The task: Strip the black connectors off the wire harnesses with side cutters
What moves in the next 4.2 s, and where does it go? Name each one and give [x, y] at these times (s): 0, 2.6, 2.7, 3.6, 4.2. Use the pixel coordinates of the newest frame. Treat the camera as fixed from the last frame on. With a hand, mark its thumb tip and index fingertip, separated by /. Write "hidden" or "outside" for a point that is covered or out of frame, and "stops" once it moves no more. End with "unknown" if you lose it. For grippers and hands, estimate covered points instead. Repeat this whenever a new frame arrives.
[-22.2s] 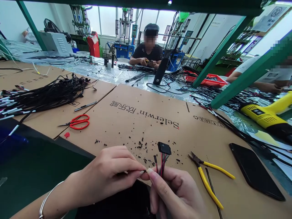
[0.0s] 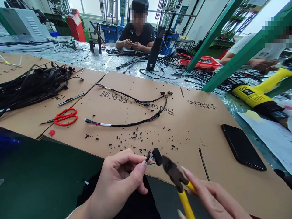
yellow-handled side cutters: hidden hidden hidden [209, 169] [216, 155]
black wire harness with connectors: [152, 159] [156, 164] [157, 165] [160, 169] [168, 178]
left hand: [147, 162]/[149, 167] [151, 171]/[155, 170] [151, 171]/[154, 172] [152, 171]/[151, 178] [160, 179]/[155, 189]

